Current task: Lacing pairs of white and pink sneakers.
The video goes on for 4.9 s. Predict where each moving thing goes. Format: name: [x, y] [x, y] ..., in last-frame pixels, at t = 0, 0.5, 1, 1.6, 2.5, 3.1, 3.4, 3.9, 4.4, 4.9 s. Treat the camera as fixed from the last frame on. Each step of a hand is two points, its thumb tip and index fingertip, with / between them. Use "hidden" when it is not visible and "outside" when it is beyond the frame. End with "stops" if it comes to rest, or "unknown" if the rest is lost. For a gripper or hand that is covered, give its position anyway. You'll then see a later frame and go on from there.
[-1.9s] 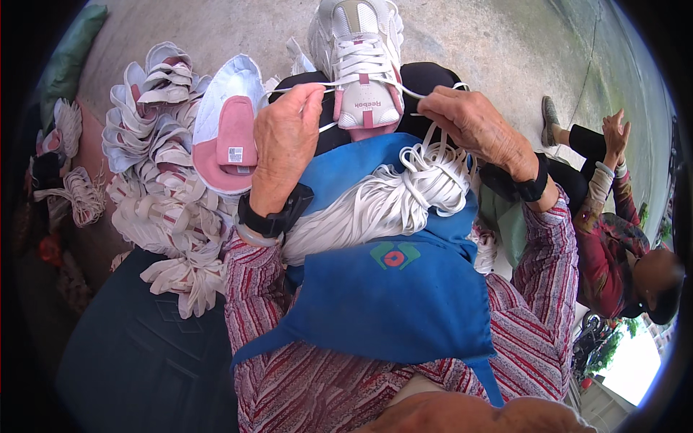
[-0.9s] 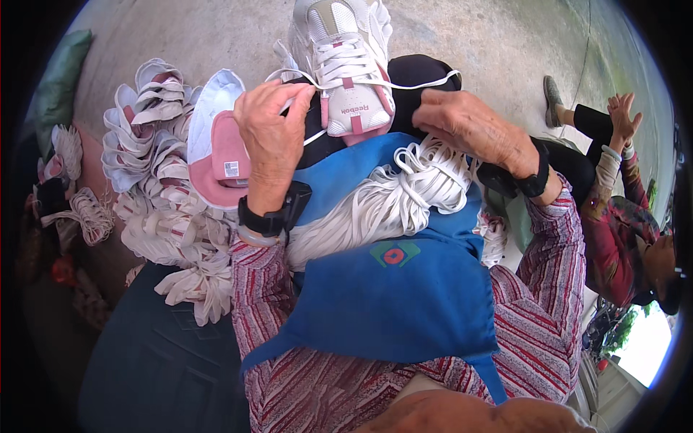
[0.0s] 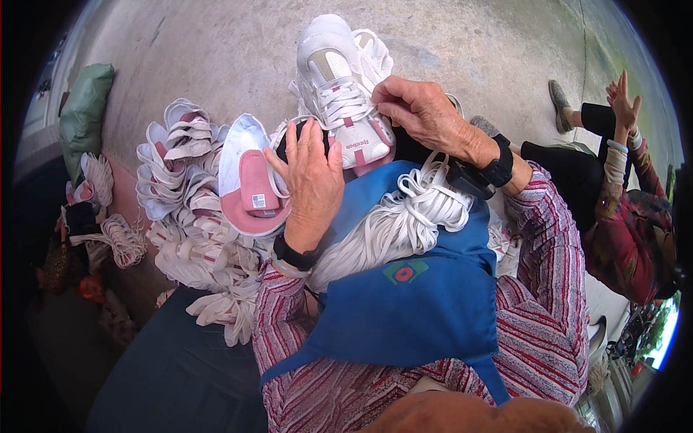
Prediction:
white and pink sneaker upper: [344, 95] [344, 97] [348, 107] [349, 99] [332, 122] stops
white shoelace: [346, 106] [345, 106] [351, 101] [352, 93] [413, 167] [353, 138] [370, 147] [350, 118] [363, 99] [354, 106]
left hand: [337, 146]/[316, 124] [329, 141]/[322, 122] [343, 134]/[342, 130] [375, 119]/[371, 107] [385, 97]/[417, 103] [360, 200]/[360, 188] [435, 240]/[439, 249] [139, 254]/[142, 257] [251, 187]/[261, 177] [319, 135]/[316, 131]
right hand: [385, 107]/[381, 99] [381, 119]/[388, 107] [386, 118]/[401, 111] [400, 119]/[389, 107] [487, 360]/[498, 326] [400, 156]/[399, 151] [376, 159]/[362, 175] [429, 73]/[429, 87] [418, 114]/[416, 96] [430, 135]/[426, 127]

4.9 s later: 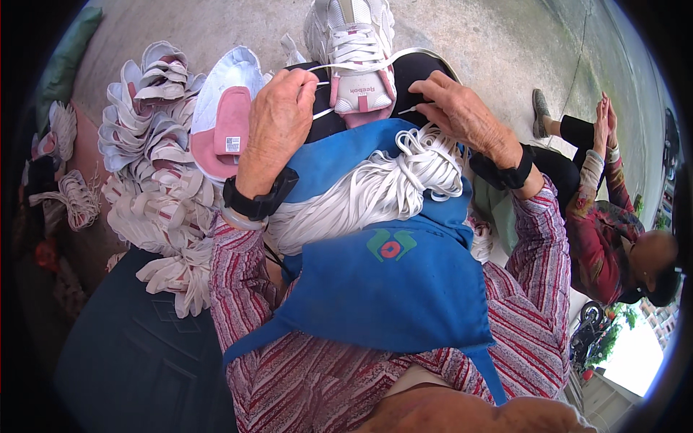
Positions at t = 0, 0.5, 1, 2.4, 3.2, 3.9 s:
white shoelace: [357, 58] [358, 60] [355, 60] [356, 48] [355, 58] [429, 83]
left hand: [314, 81]/[310, 77] [323, 75]/[317, 77] [317, 85]/[316, 80] [337, 83]/[339, 79] [323, 45]/[315, 29] [363, 71]/[349, 63]
right hand: [426, 102]/[423, 94] [420, 96]/[419, 89] [397, 76]/[397, 72] [385, 94]/[388, 73] [383, 62]/[378, 76] [510, 151]/[489, 145]

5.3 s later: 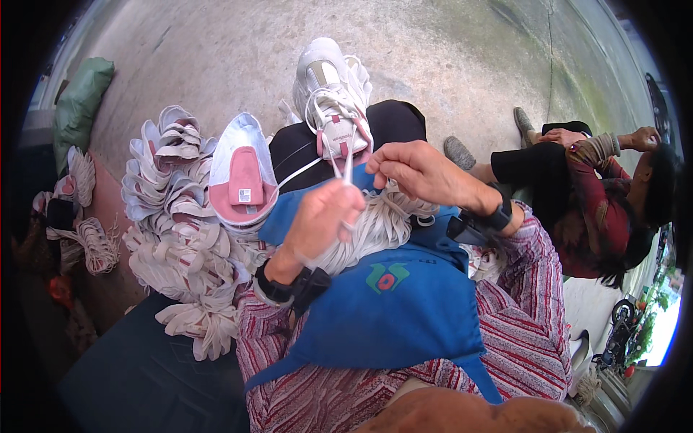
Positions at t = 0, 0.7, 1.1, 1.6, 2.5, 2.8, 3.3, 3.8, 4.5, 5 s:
white and pink sneaker upper: [334, 100] [334, 100] [334, 100] [340, 102] [336, 101] [329, 107] [334, 115] [322, 113] [319, 112] [325, 110]
white shoelace: [340, 121] [340, 115] [336, 119] [329, 119] [326, 117] [325, 118] [340, 116] [347, 107] [357, 110] [360, 106]
left hand: [356, 188]/[365, 205] [237, 113]/[261, 117] [294, 141]/[302, 133] [352, 141]/[353, 142] [356, 136]/[359, 132] [304, 131]/[304, 133] [290, 131]/[297, 140] [320, 145]/[325, 138] [317, 136]/[320, 126] [329, 135]/[324, 127]
right hand: [377, 172]/[370, 176] [394, 108]/[393, 110] [397, 148]/[384, 140] [389, 133]/[386, 126] [378, 137]/[371, 127] [377, 119]/[372, 105] [354, 85]/[353, 78] [365, 119]/[355, 106] [345, 147]/[360, 142] [345, 149]/[359, 140]

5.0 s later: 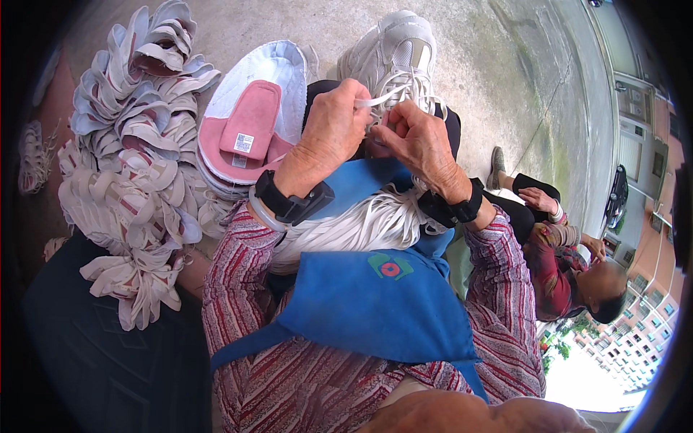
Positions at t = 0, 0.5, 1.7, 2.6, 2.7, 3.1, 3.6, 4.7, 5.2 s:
white and pink sneaker upper: [401, 84] [400, 85] [412, 89] [332, 114] stops
white and pink sneaker upper: hidden hidden hidden [436, 84] [427, 78] [433, 86] [465, 90] stops
white shoelace: [401, 91] [403, 90] [386, 92] hidden hidden hidden hidden hidden hidden
white shoelace: hidden hidden hidden hidden hidden hidden hidden [559, 168] [457, 130]
left hand: [367, 107]/[365, 97] [374, 102]/[369, 89] [396, 173]/[398, 146] [190, 119]/[177, 117] [281, 103]/[268, 69] [347, 137]/[371, 81] [327, 135]/[337, 85] [474, 167]/[490, 99] outside/[495, 18]
right hand: [379, 130]/[395, 126] [395, 127]/[392, 115] [433, 87]/[433, 72] [397, 103]/[406, 93] [393, 103]/[401, 91] [393, 110]/[400, 101] [457, 167]/[451, 163] [628, 150]/[617, 122] [453, 184]/[436, 171]

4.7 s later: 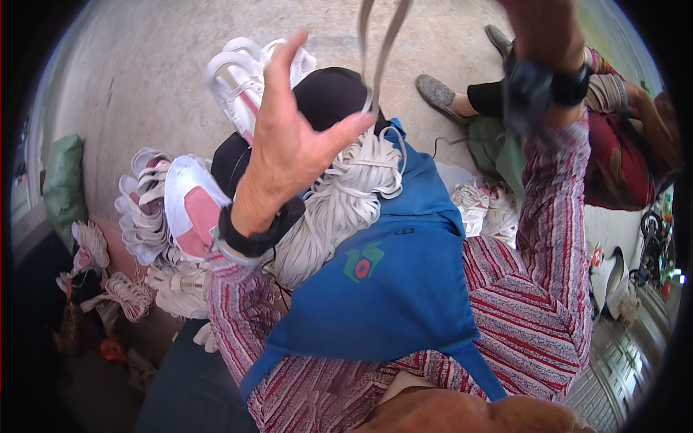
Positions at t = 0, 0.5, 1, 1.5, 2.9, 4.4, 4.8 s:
white and pink sneaker upper: [243, 95] [243, 95] [243, 95] [269, 102] [279, 101] stops
white shoelace: [377, 54] [253, 148] [248, 101] [271, 102] [295, 104] [285, 149] [277, 171]
left hand: [362, 120]/[313, 47] [105, 136]/[136, 133] [217, 135]/[215, 122] [281, 131]/[263, 123] [269, 125]/[276, 128] [241, 160]/[235, 161] [298, 151]/[312, 158]

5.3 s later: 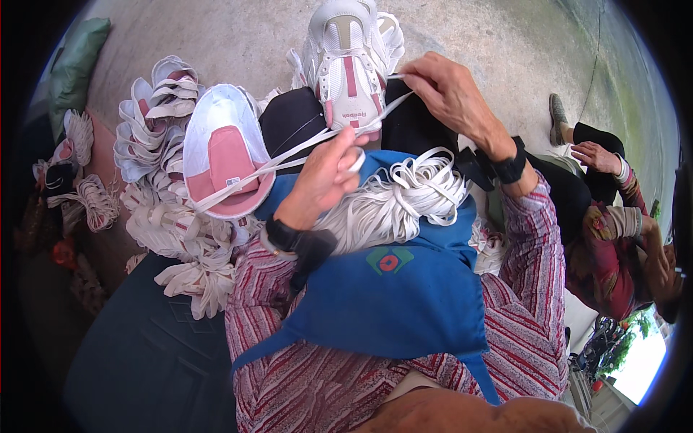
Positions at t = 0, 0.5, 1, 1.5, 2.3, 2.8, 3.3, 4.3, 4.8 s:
white shoelace: [319, 139] [325, 139] [346, 133] [352, 137] [346, 140] [337, 145] [338, 145] [203, 75] [123, 226]
left hand: [343, 126]/[363, 137] [208, 77]/[220, 51] [343, 60]/[332, 69] [346, 64]/[333, 70] [336, 73]/[339, 60] [322, 72]/[318, 58] [312, 47]/[323, 46] unknown
right hand: [410, 80]/[406, 76] [373, 59]/[372, 54] [372, 62]/[371, 59] [377, 60]/[377, 54] [356, 74]/[351, 63] [332, 82]/[338, 75] [340, 49]/[330, 56] outside [316, 95]/[304, 78]

